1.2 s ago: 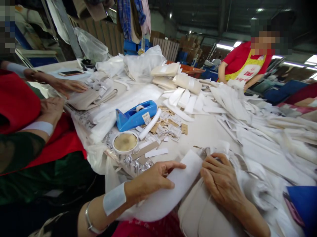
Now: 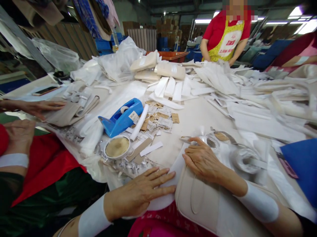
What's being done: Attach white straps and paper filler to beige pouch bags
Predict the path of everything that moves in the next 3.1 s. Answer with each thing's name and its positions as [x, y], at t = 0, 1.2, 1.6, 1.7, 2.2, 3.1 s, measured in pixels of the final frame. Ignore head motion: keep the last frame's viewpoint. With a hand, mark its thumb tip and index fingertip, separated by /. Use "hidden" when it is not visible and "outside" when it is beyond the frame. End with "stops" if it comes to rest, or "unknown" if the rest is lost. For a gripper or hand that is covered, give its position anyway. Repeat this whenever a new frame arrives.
white foam sheet: [169, 184] [179, 164] [181, 165] [183, 166] [183, 162] [183, 157]
beige pouch bag with wrapped strap: [208, 201] [204, 189] [201, 185] [201, 185] [201, 186] [207, 181]
left hand: [147, 196]/[179, 190] [180, 177]/[182, 179] [185, 181]/[186, 183] [186, 183]/[186, 188] [185, 185]/[185, 191] [185, 160]/[182, 148]
right hand: [184, 154]/[189, 164] [195, 172]/[193, 168] [196, 170]/[199, 166] [196, 170]/[200, 165] [191, 173]/[190, 173] [192, 168]/[197, 167]

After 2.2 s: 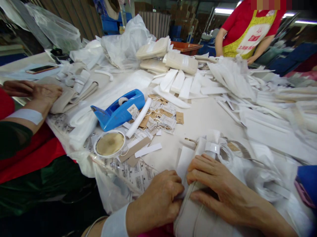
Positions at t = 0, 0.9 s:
beige pouch bag with wrapped strap: [206, 214] [214, 209]
left hand: [183, 201]/[182, 209] [186, 172]/[185, 155]
right hand: [193, 193]/[192, 192] [196, 186]/[203, 188]

